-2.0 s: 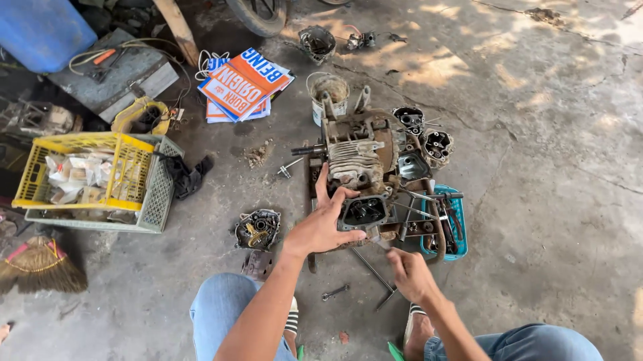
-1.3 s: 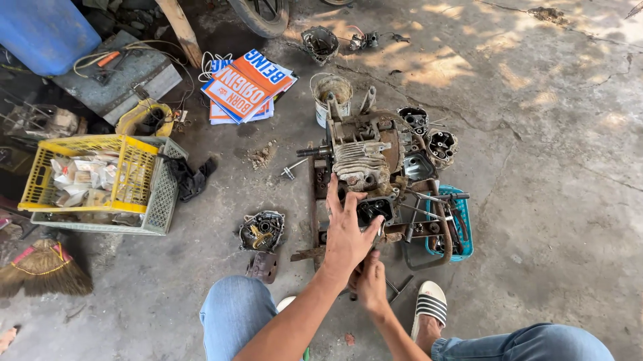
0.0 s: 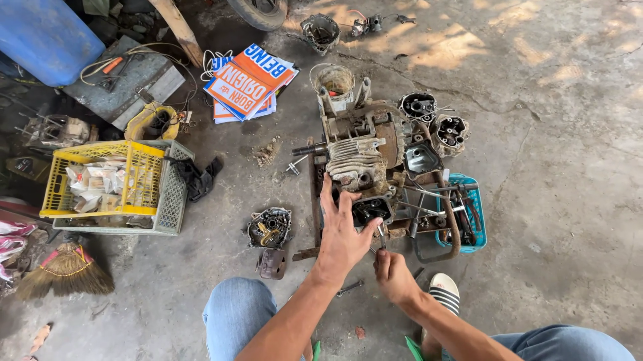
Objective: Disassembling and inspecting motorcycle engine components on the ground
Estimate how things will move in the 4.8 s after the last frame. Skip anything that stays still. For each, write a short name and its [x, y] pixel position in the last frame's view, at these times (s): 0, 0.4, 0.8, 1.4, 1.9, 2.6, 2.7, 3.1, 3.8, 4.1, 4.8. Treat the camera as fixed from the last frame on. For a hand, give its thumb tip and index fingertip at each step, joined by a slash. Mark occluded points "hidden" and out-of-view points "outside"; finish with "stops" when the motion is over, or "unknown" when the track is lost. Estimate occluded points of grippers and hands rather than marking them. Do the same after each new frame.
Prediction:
metal socket wrench: [383, 242] [390, 239] [401, 231] [409, 227] [404, 237] [390, 236] [392, 234] [403, 230] [406, 231] [380, 239] [374, 233]
right hand: [378, 251]/[378, 274] [390, 252]/[392, 271] [415, 240]/[434, 257] [425, 233]/[436, 242] [409, 248]/[402, 273] [388, 243]/[375, 268] [387, 243]/[376, 269] [406, 244]/[407, 260] [410, 243]/[400, 268] [382, 246]/[370, 268] [373, 244]/[354, 264]

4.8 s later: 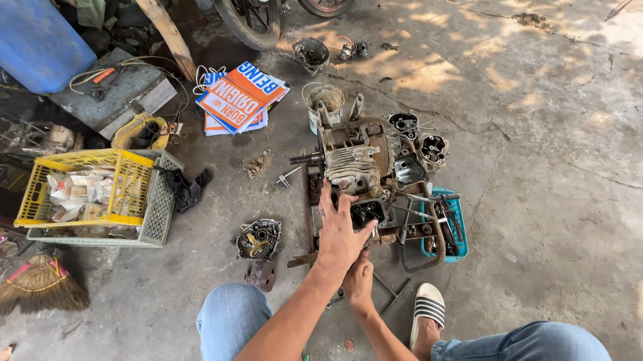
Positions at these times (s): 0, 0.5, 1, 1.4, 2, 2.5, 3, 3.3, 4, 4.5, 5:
metal socket wrench: [369, 244] [367, 247] [380, 243] [389, 237] [409, 237] [368, 244] [370, 247] [364, 247] [369, 239] [369, 239] [374, 239]
left hand: [375, 227]/[354, 205] [375, 227]/[353, 205] [374, 228]/[354, 205] [374, 225]/[354, 203] [353, 205]/[339, 183] [356, 212]/[328, 176] [353, 213]/[329, 176] [355, 212]/[329, 175] [356, 225]/[330, 179] [350, 224]/[330, 175] [351, 222]/[332, 175]
right hand: [368, 254]/[349, 274] [366, 253]/[352, 275] [379, 252]/[384, 275] [397, 241]/[412, 257] [413, 244]/[416, 270] [368, 252]/[353, 273] [373, 255]/[355, 278] [369, 252]/[348, 273] [371, 246]/[353, 266] [369, 246]/[354, 268] [372, 245]/[359, 268]

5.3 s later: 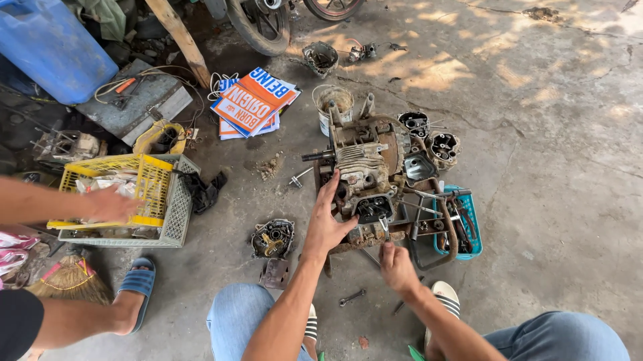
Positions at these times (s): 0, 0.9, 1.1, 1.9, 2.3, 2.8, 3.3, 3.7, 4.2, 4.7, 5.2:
metal socket wrench: [387, 235] [379, 244] [379, 236] [376, 234] [380, 233] [400, 226] [384, 239] [383, 236] [379, 234] [382, 234] [394, 227]
black cloth with yellow print: [204, 192] hidden hidden hidden hidden hidden hidden hidden hidden hidden [269, 225]
right hand: [388, 242]/[387, 268] [383, 249]/[375, 276] [384, 243]/[368, 267] [376, 239]/[350, 256] [379, 240]/[362, 265] [409, 231]/[428, 248] [387, 246]/[380, 275] [387, 241]/[369, 265] [383, 241]/[360, 262] [383, 238]/[362, 260] [397, 236]/[407, 262]

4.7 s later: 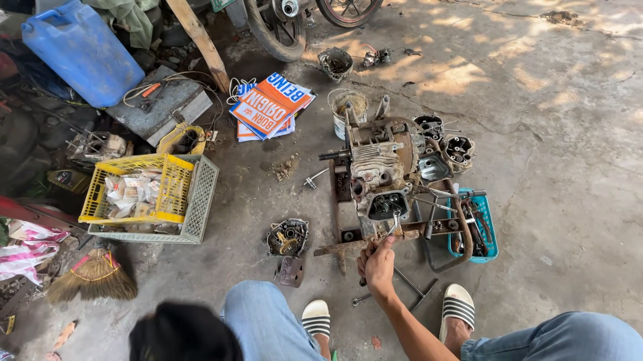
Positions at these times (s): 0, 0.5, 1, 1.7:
metal socket wrench: [392, 231] [404, 225] [408, 233] [424, 240]
black cloth with yellow print: hidden [281, 221] [327, 237] [310, 230]
right hand: [393, 235]/[372, 256] [408, 233]/[417, 260] [414, 237]/[425, 259] [429, 251]/[434, 278]

